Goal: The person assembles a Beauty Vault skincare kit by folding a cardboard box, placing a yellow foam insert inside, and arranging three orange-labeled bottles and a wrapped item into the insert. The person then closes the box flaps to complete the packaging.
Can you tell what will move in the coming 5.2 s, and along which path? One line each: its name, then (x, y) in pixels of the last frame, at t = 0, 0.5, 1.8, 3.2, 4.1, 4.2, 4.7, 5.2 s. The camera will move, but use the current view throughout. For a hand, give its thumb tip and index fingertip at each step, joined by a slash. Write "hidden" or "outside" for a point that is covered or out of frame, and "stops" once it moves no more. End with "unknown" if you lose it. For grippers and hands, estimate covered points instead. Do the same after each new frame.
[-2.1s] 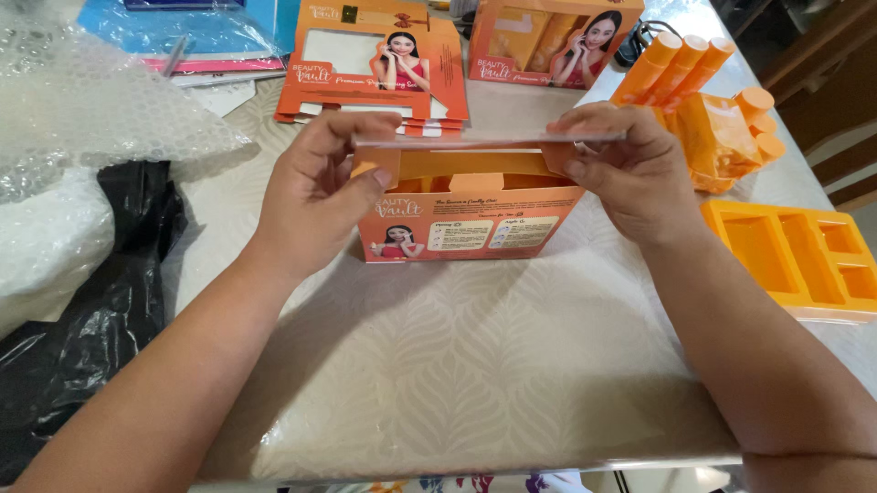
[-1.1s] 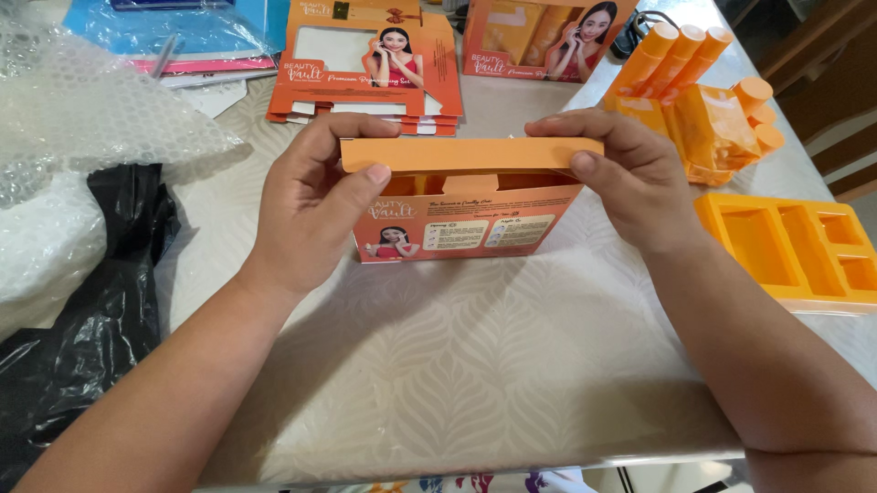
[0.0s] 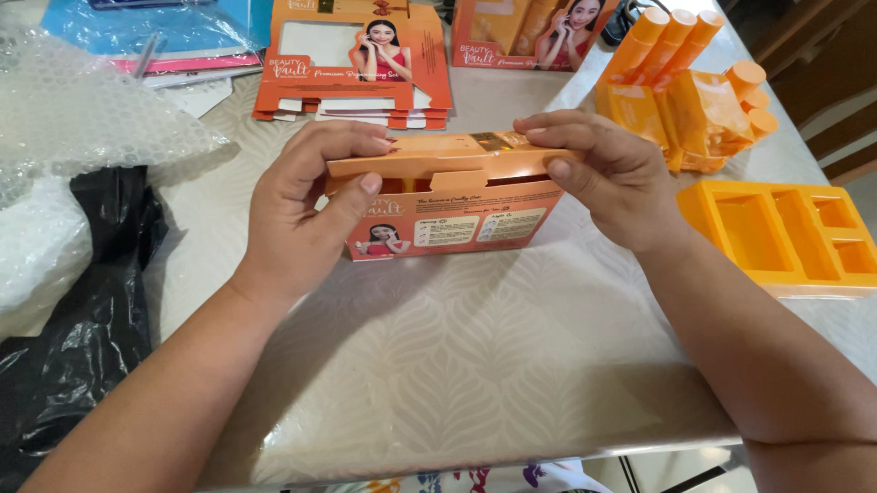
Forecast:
assembled orange Beauty Vault box: (452, 194) (448, 196) (441, 188) (440, 184) (436, 185) stops
left hand: (376, 182)/(381, 153) (376, 197)/(383, 160) (365, 191)/(387, 157) (489, 190)/(497, 176) (502, 184)/(505, 187) (519, 192)/(522, 186) (526, 187)/(526, 186) (545, 183)/(525, 183)
right hand: (552, 166)/(535, 142) (551, 171)/(531, 150) (427, 207)/(418, 194) (572, 158)/(564, 136) (573, 176)/(572, 158) (571, 177)/(570, 160) (560, 176)/(565, 159) (553, 175)/(557, 162)

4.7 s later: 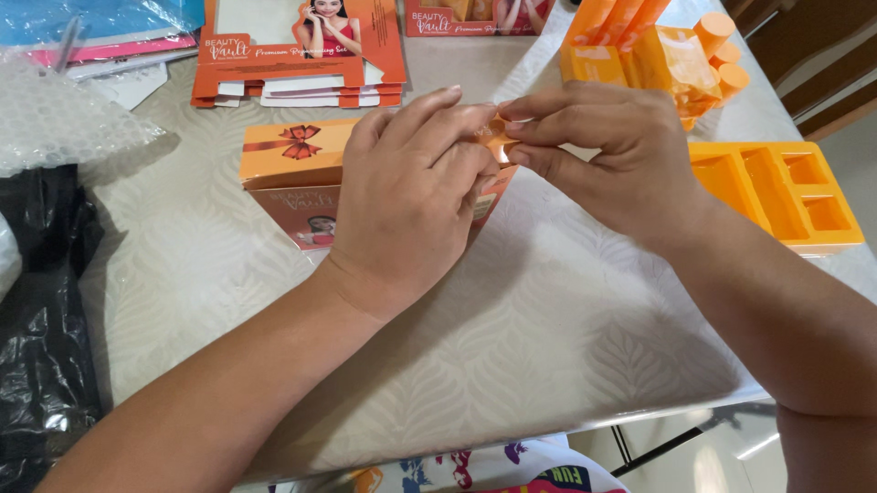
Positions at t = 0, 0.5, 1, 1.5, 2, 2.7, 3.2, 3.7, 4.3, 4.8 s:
left hand: (479, 167)/(478, 166) (499, 161)/(477, 162) (491, 158)/(483, 157) (463, 176)/(467, 143) (354, 195)/(336, 170) (344, 161)/(330, 122) (349, 156)/(357, 132) (355, 155)/(349, 138) (352, 162)/(350, 137) (344, 162)/(346, 138)
right hand: (516, 153)/(520, 135) (508, 152)/(512, 138) (507, 148)/(512, 138) (507, 169)/(507, 145) (456, 179)/(463, 156) (397, 181)/(384, 144) (393, 184)/(391, 158) (401, 184)/(395, 163) (398, 184)/(396, 174) (398, 185)/(396, 177)

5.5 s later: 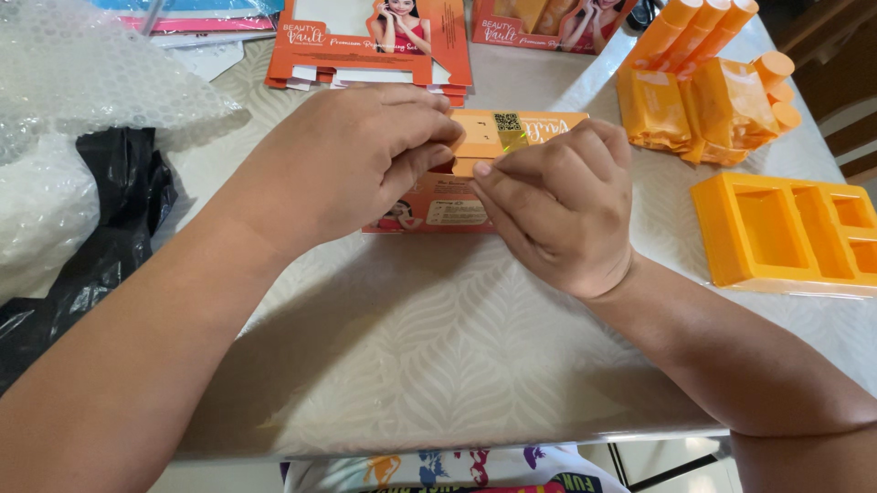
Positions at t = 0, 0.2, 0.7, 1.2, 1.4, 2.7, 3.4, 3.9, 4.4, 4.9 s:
left hand: (428, 160)/(439, 137) (430, 164)/(453, 141) (461, 177)/(473, 153) (456, 179)/(470, 153) (454, 187)/(466, 136) (444, 189)/(440, 153) (411, 180)/(429, 140) stops
right hand: (476, 181)/(485, 179) (484, 180)/(492, 173) (483, 180)/(509, 165) (484, 170)/(501, 159) (483, 178)/(500, 158) (503, 192)/(499, 139) (549, 177)/(535, 127) (515, 169)/(511, 147) (522, 175)/(538, 158) (526, 174)/(531, 156)

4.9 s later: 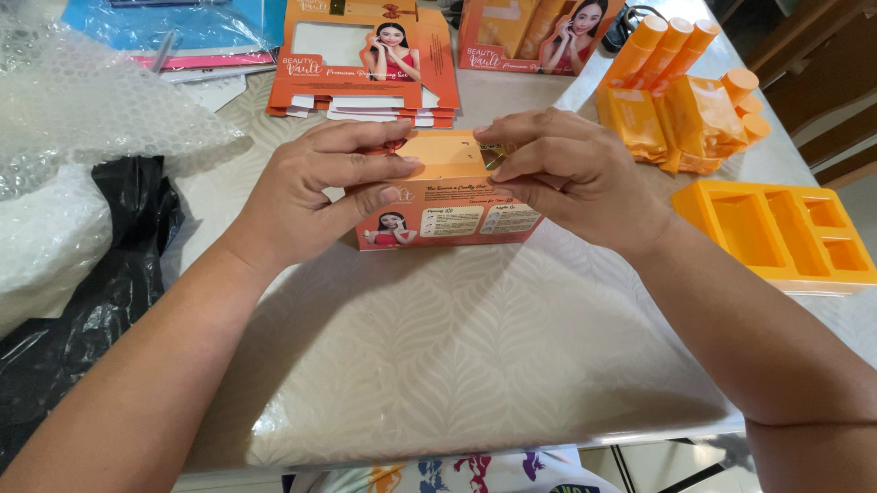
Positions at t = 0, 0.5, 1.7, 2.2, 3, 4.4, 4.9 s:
assembled orange Beauty Vault box: (448, 188) (453, 185) (487, 159) (492, 160) (523, 188) (586, 55) (585, 50)
left hand: (396, 197)/(413, 166) (394, 200)/(414, 164) (425, 226)/(404, 72) (463, 187)/(464, 89) (505, 129)/(528, 129) (558, 59)/(571, 20) (561, 55)/(583, 10)
right hand: (502, 191)/(504, 175) (522, 193)/(507, 139) (571, 142)/(554, 52) (560, 135)/(560, 30) (632, 187)/(660, 105) (666, 164)/(688, 111) (661, 163)/(680, 106)

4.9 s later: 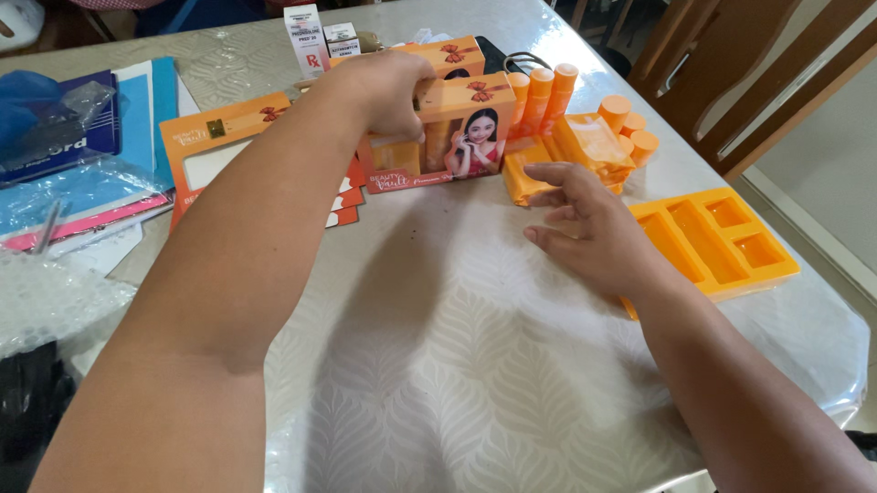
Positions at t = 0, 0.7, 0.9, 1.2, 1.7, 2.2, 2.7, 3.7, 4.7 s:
flat unfolded orange Beauty Vault carton: (240, 162) (239, 172) (248, 173) (233, 177) (232, 173) (236, 185) (231, 182) (247, 187) (263, 191)
left hand: (413, 143)/(422, 95) (359, 193)/(324, 114) (340, 225)/(333, 175) (331, 222)/(319, 186) (332, 219)/(320, 202) (339, 216)/(320, 204) (341, 217)/(314, 182) (334, 211)/(312, 192) (655, 325)/(671, 280)
right hand: (530, 232)/(529, 172) (488, 273)/(481, 212) (448, 266)/(460, 189) (398, 221)/(454, 159) (392, 192)/(456, 139) (389, 190)/(457, 141) (432, 278)/(431, 206) (442, 300)/(420, 250) (772, 247)/(777, 234)

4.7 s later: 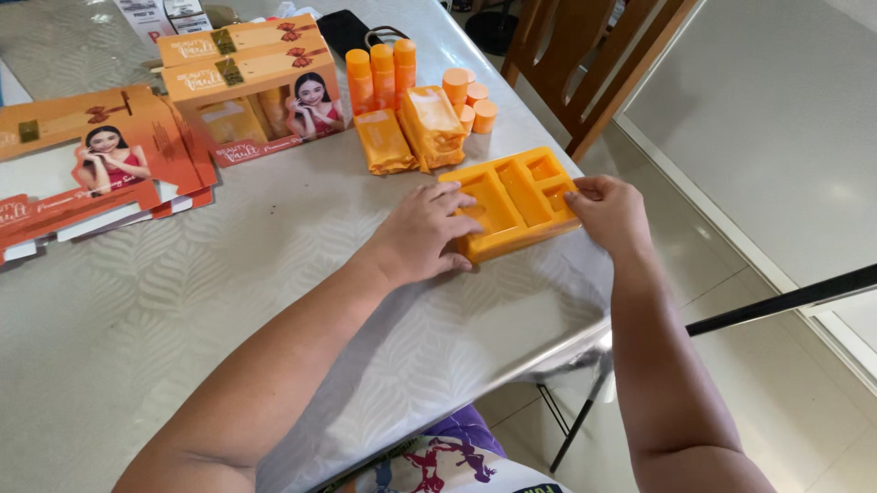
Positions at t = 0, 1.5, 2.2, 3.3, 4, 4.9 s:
yellow compartment insert tray: (510, 197) (511, 197) (514, 190) (312, 305) (299, 310) (298, 313)
left hand: (466, 270)/(475, 230) (480, 274)/(424, 159) (476, 279)/(427, 164) (197, 333)/(227, 270) (184, 342)/(208, 276) (169, 335)/(194, 283)
right hand: (570, 194)/(579, 182) (485, 256)/(481, 236) (499, 239)/(498, 218) (259, 410)/(248, 384) (269, 416)/(232, 369) (406, 181)/(384, 131)

